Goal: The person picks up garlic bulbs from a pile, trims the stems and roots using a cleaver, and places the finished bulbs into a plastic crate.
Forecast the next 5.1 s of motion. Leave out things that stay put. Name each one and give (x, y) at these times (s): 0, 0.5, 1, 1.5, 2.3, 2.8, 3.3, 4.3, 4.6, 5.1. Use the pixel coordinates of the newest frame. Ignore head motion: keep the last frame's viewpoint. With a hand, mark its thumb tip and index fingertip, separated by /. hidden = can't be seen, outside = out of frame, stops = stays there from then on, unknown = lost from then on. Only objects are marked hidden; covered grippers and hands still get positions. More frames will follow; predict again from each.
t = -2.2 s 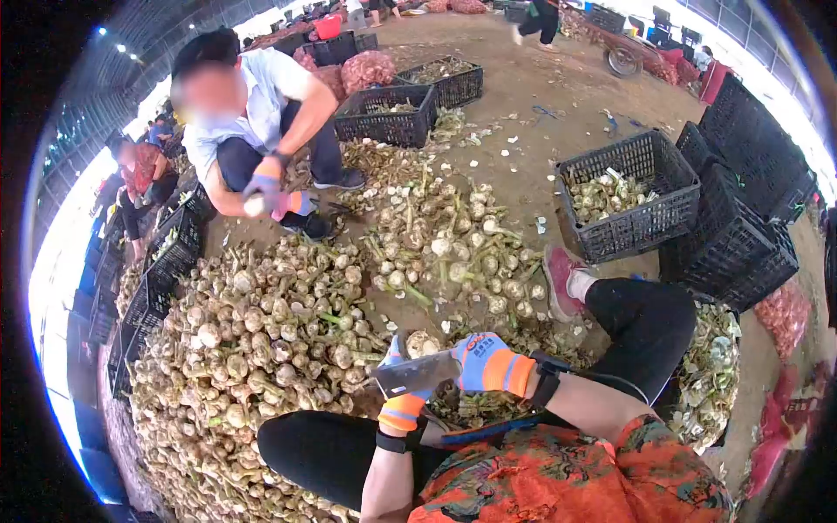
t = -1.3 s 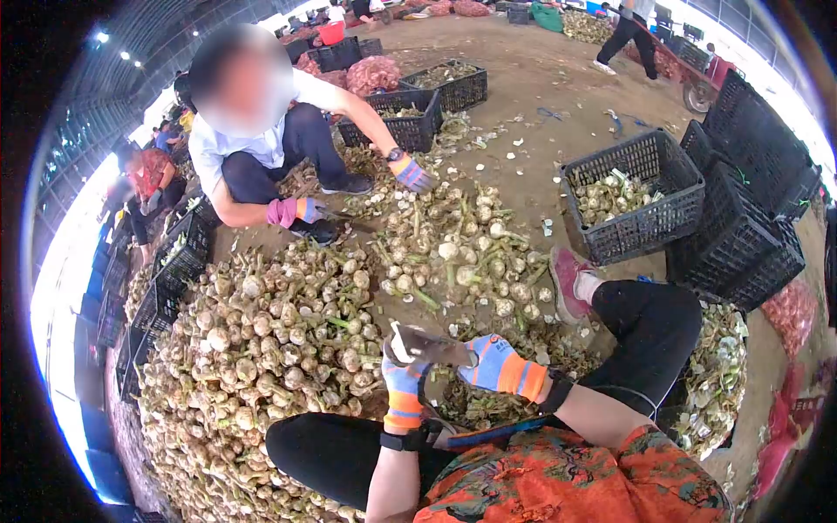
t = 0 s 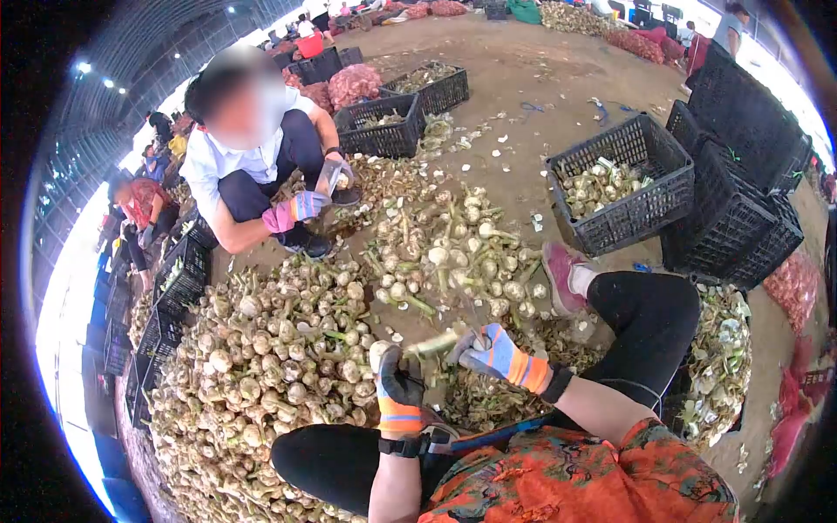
metal cleaver: (467, 328) (456, 339) (509, 265) (484, 281) (424, 372) (423, 375) (423, 368) (423, 385) stops
garlic bulb with stem: hidden hidden hidden (472, 280) (418, 344) (417, 348) (409, 354) (413, 357) (416, 356) (419, 360)
left hand: (389, 355)/(391, 347) (411, 352)/(411, 351) (270, 372)/(282, 350) (444, 338)/(419, 310) (397, 341)/(413, 330) (434, 355)/(411, 335) (432, 370)/(402, 344) (387, 351)/(410, 343) (387, 350)/(409, 341) (409, 359)/(413, 346)
right hand: (460, 356)/(457, 356) (456, 364)/(460, 355) (512, 287)/(521, 286) (495, 273)/(490, 275) (469, 379)/(471, 367) (468, 378)/(469, 362) (459, 378)/(457, 362) (464, 388)/(465, 370) stops

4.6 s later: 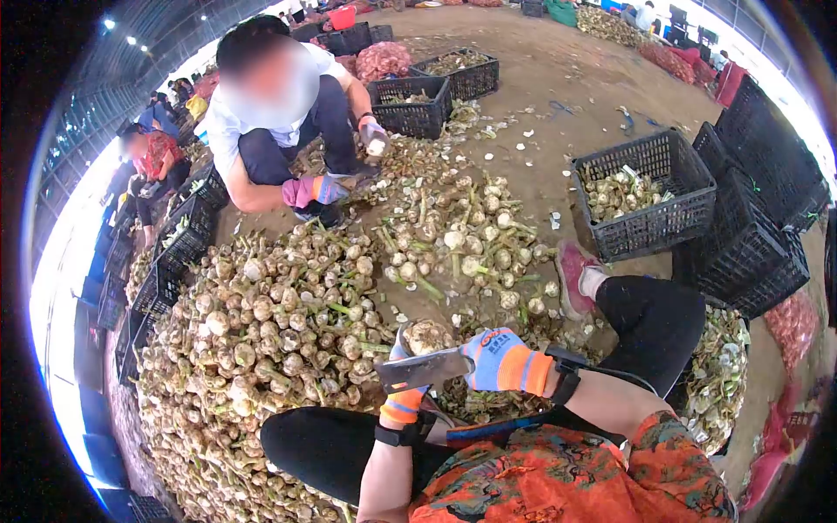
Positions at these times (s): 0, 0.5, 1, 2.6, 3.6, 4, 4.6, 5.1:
metal cleaver: (425, 370) (427, 372) (433, 364) (518, 272) (451, 326) (416, 370) (490, 299) (437, 339)
garlic bulb with stem: (426, 339) (430, 343) (431, 343) (189, 374) hidden hidden hidden hidden
garlic bulb with stem: hidden hidden hidden hidden (408, 336) (418, 341) (409, 347) (390, 337)
left hand: (397, 330)/(421, 323) (419, 341)/(425, 328) (443, 355)/(429, 330) (221, 368)/(227, 348) (412, 334)/(406, 317) (423, 343)/(414, 324) (432, 353)/(405, 329) (386, 330)/(398, 329)
right hand: (472, 379)/(472, 359) (471, 378)/(470, 357) (471, 376)/(472, 357) (514, 303)/(525, 296) (476, 349)/(479, 327) (461, 376)/(464, 354) (496, 322)/(498, 315) (446, 358)/(439, 355)

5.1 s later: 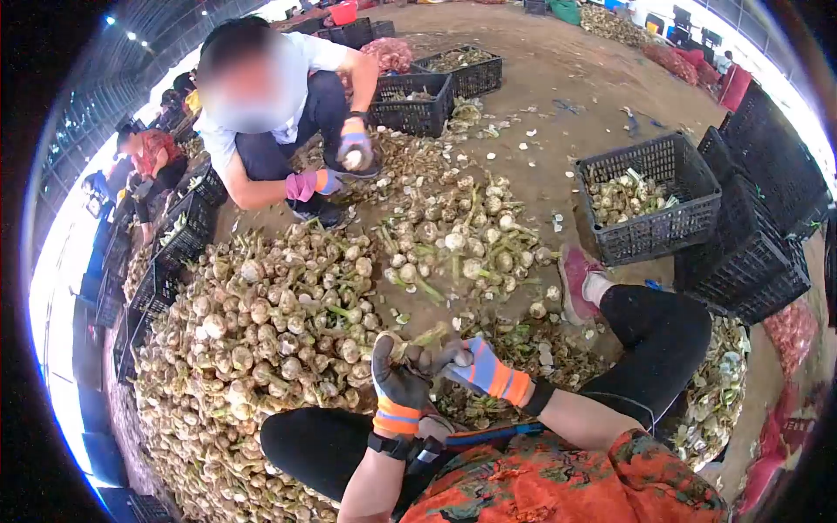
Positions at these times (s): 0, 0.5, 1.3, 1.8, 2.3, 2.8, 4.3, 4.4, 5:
metal cleaver: (438, 348) (496, 243) (458, 321) (425, 379) (484, 311) (463, 330) (449, 321) (428, 349) (421, 369)
garlic bulb with stem: hidden hidden (416, 342) (432, 349) (423, 356) (381, 340) hidden hidden hidden
left hand: (387, 341)/(399, 340) (298, 334)/(317, 316) (401, 339)/(415, 325) (401, 336)/(429, 335) (445, 369)/(415, 341) (393, 340)/(390, 340) (427, 344)/(407, 318) (420, 344)/(407, 320) (418, 344)/(423, 333)
right hand: (447, 367)/(441, 364) (495, 270)/(499, 272) (477, 352)/(478, 333) (473, 384)/(475, 365) (490, 338)/(497, 329) (448, 373)/(442, 367) (468, 352)/(469, 330) (463, 367)/(460, 342) (465, 374)/(468, 356)

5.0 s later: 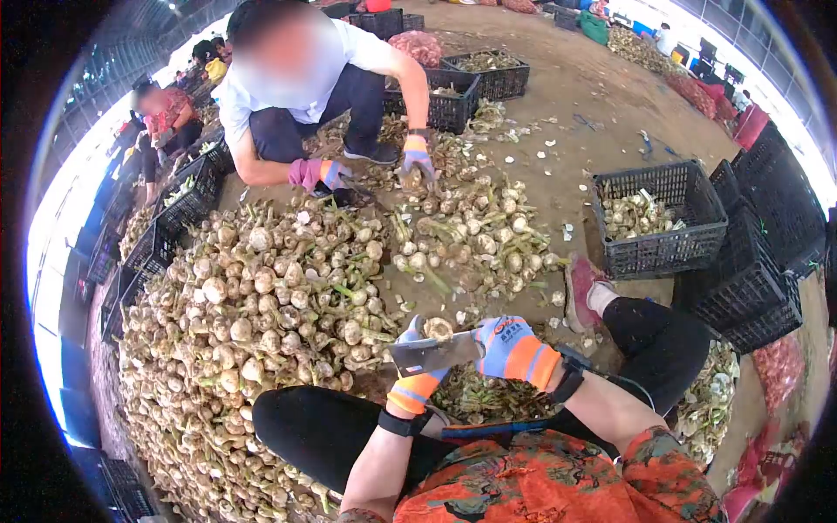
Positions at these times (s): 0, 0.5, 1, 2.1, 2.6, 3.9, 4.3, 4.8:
metal cleaver: (435, 353) (493, 305) (482, 326) (492, 300) (438, 356) (492, 300) (443, 334) (500, 260)
garlic bulb with stem: (438, 331) (422, 327) (387, 320) hidden hidden hidden hidden hidden
garlic bulb with stem: hidden hidden hidden (452, 313) (446, 325) (430, 322) (422, 334) hidden
left hand: (437, 326)/(441, 316) (440, 336)/(423, 313) (400, 332)/(403, 323) (457, 320)/(445, 295) (450, 329)/(446, 310) (445, 326)/(435, 311) (437, 324)/(441, 313) (290, 311)/(310, 285)
right hand: (480, 361)/(483, 344) (504, 321)/(511, 316) (484, 342)/(488, 339) (491, 308)/(481, 307) (481, 369)/(488, 349) (497, 317)/(500, 313) (461, 350)/(459, 337) (500, 282)/(508, 280)

